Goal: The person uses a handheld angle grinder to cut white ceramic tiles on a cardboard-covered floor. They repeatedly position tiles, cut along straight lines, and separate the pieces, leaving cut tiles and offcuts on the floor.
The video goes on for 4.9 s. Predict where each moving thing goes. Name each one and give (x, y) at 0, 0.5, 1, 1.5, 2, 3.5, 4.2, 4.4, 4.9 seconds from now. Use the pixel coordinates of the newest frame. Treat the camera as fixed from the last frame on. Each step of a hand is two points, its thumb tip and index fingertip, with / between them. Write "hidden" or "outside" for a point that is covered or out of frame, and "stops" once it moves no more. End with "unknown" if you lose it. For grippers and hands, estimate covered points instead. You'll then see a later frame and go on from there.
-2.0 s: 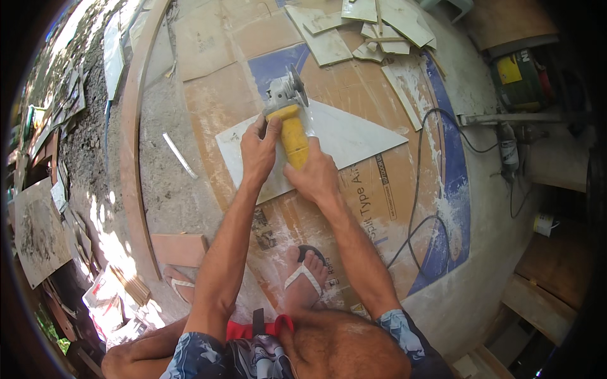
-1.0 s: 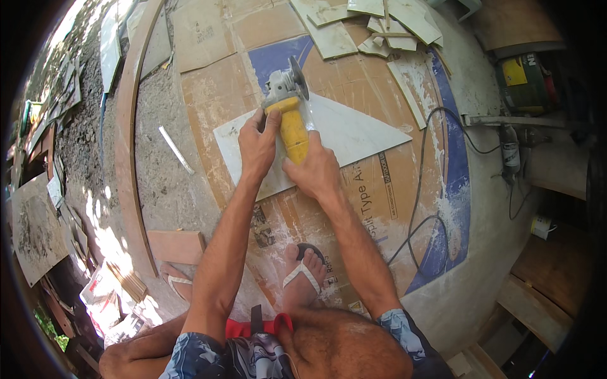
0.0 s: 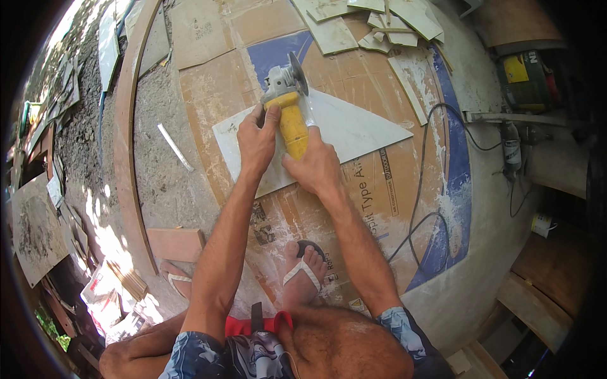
yellow angle grinder: (286, 107) (287, 107) (286, 106) (286, 106) (288, 108) (289, 112) (290, 117) stops
left hand: (276, 104)/(272, 103) (277, 104)/(273, 104) (273, 103)/(272, 104) (275, 100)/(274, 105) (277, 104)/(274, 107) (279, 108)/(274, 111) (280, 113)/(275, 116) stops

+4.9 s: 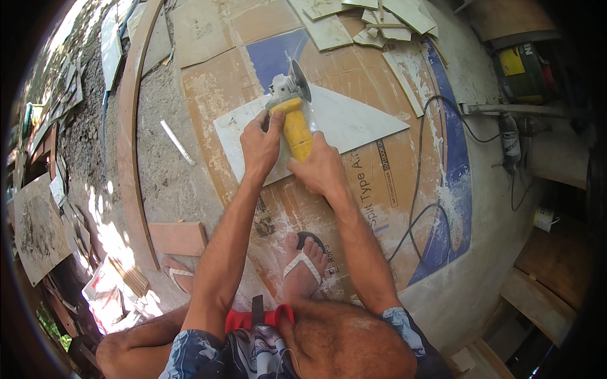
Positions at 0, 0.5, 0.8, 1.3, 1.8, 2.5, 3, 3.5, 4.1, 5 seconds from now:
yellow angle grinder: (290, 113) (291, 113) (292, 116) (292, 117) (282, 109) (272, 124) (282, 111) (286, 117) (286, 118) (273, 124)
right hand: (291, 163)/(313, 147) (293, 163)/(314, 148) (294, 165)/(314, 149) (294, 165)/(315, 151) (283, 163)/(306, 142) (276, 173)/(298, 153) (283, 160)/(304, 139) (287, 167)/(310, 139) (283, 169)/(305, 140) (270, 175)/(289, 147)

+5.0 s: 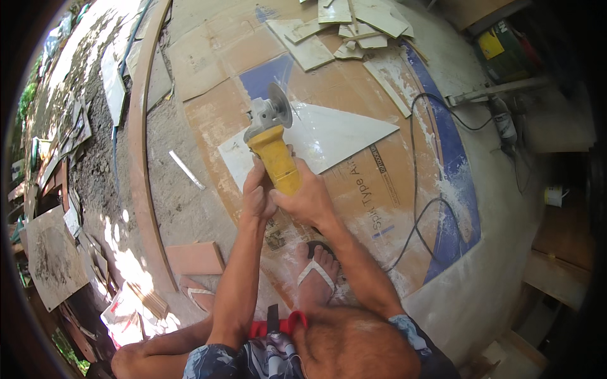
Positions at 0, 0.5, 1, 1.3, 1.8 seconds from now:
yellow angle grinder: (269, 144) (334, 184) (394, 187) (400, 188) (397, 195)
left hand: (252, 155)/(277, 142) (341, 195)/(342, 184) (314, 165)/(312, 160) (232, 119)/(235, 118) (147, 220)/(146, 212)
right hand: (272, 190)/(287, 163) (322, 221)/(351, 199) (379, 214)/(400, 205) (381, 215)/(403, 207) (373, 220)/(395, 220)

